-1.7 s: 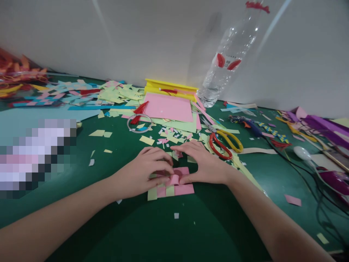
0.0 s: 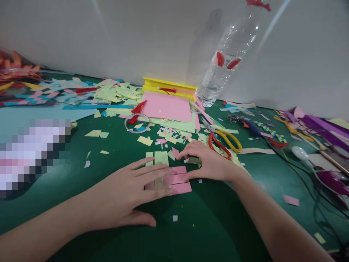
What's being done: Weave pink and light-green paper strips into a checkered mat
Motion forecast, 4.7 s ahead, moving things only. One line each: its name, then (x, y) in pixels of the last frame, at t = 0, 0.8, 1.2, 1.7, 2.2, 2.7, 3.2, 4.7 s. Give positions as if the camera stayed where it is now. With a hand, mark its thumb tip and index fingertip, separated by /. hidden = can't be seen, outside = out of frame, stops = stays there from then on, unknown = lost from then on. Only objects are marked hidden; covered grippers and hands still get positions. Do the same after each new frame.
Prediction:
pink paper strip: (177, 179) (172, 179) (169, 178) (170, 178) (165, 178) (154, 176) (156, 173) (170, 176)
left hand: (152, 220)/(179, 190) (152, 211)/(176, 191) (151, 209)/(175, 191) (153, 208)/(172, 193) (154, 209)/(172, 193) (152, 210)/(170, 194) (151, 210)/(170, 190) (153, 209)/(171, 193)
right hand: (182, 183)/(177, 162) (176, 182)/(171, 158) (174, 177)/(164, 157) (176, 176)/(166, 155) (171, 185)/(160, 158) (169, 195)/(159, 158) (172, 173)/(165, 158) (172, 182)/(170, 180)

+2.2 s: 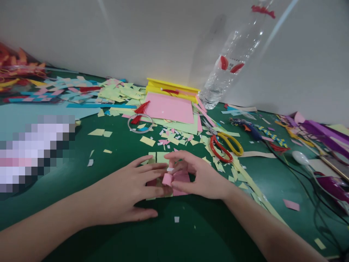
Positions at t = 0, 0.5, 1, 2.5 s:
pink paper strip: (168, 179) (158, 176) (159, 174) (172, 177)
right hand: (174, 185)/(164, 158) (172, 196)/(163, 158) (175, 173)/(168, 159) (175, 183)/(172, 181)

